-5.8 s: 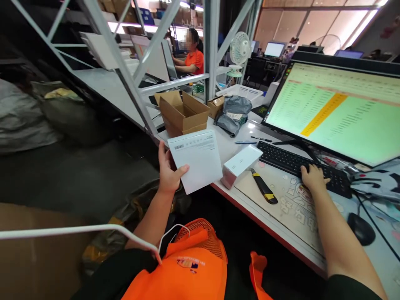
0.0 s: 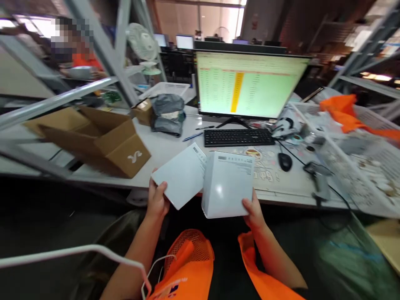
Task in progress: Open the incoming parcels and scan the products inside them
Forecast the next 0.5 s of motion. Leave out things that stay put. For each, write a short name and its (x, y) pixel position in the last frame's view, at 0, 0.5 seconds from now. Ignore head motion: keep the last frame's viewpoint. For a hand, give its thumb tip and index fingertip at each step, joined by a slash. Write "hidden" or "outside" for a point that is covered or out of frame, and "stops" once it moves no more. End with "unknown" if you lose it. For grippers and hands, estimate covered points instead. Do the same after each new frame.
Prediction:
white product box: (227, 184) (200, 196)
right hand: (243, 198)/(242, 182) (217, 202)/(214, 186)

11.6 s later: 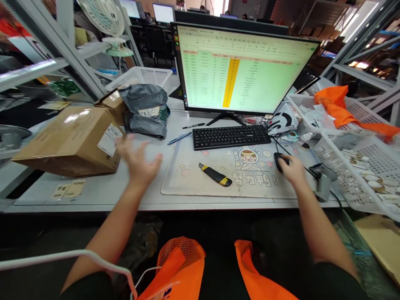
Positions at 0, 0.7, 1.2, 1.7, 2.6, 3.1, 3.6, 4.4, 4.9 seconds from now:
left hand: (162, 157)/(147, 143) (216, 145)/(210, 138) (215, 147)/(210, 138) (214, 145)/(211, 139) stops
right hand: (279, 160)/(279, 157) (246, 142)/(250, 137) (218, 143)/(219, 137) (218, 142)/(220, 138) (232, 133)/(235, 129) (239, 140)/(243, 135) (244, 145)/(248, 139) (244, 145)/(249, 137) (220, 142)/(221, 137)

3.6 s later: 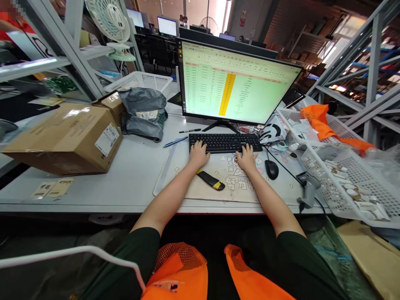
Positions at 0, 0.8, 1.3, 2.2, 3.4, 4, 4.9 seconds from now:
right hand: (238, 152)/(242, 146) (238, 152)/(243, 145) (215, 148)/(216, 143) (215, 146)/(218, 139) (240, 150)/(243, 148) stops

